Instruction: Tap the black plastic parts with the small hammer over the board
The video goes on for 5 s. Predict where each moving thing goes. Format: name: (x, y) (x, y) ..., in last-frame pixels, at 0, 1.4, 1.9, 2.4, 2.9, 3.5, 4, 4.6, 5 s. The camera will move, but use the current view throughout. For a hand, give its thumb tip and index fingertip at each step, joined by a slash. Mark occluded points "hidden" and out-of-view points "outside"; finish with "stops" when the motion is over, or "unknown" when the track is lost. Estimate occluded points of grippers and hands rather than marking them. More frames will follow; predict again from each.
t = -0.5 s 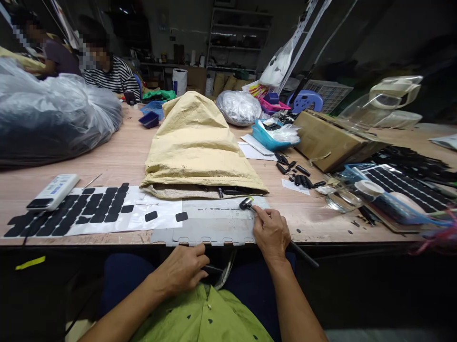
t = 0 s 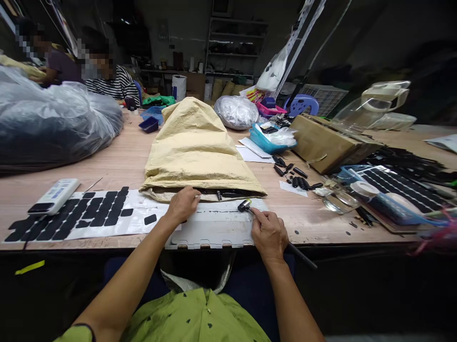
small hammer: (250, 210) (212, 216) (210, 215) (239, 208) (242, 211) (242, 211) (242, 210) (241, 210) (229, 212)
black plastic part: hidden (195, 215) (195, 215) (195, 217) (203, 259) hidden hidden hidden hidden
black plastic part: hidden hidden hidden hidden hidden hidden (213, 199) (199, 214) (199, 215)
left hand: (199, 198)/(202, 197) (196, 219)/(196, 214) (196, 219)/(196, 214) (195, 220)/(194, 214) (200, 267)/(204, 259) (210, 190)/(216, 188) (214, 201)/(210, 198) (199, 218)/(198, 213) (198, 218)/(198, 214)
right hand: (258, 216)/(252, 208) (220, 219)/(212, 210) (216, 220)/(208, 211) (246, 212)/(241, 206) (248, 214)/(243, 208) (248, 214)/(243, 208) (247, 214)/(243, 208) (247, 214)/(244, 208) (233, 216)/(228, 208)

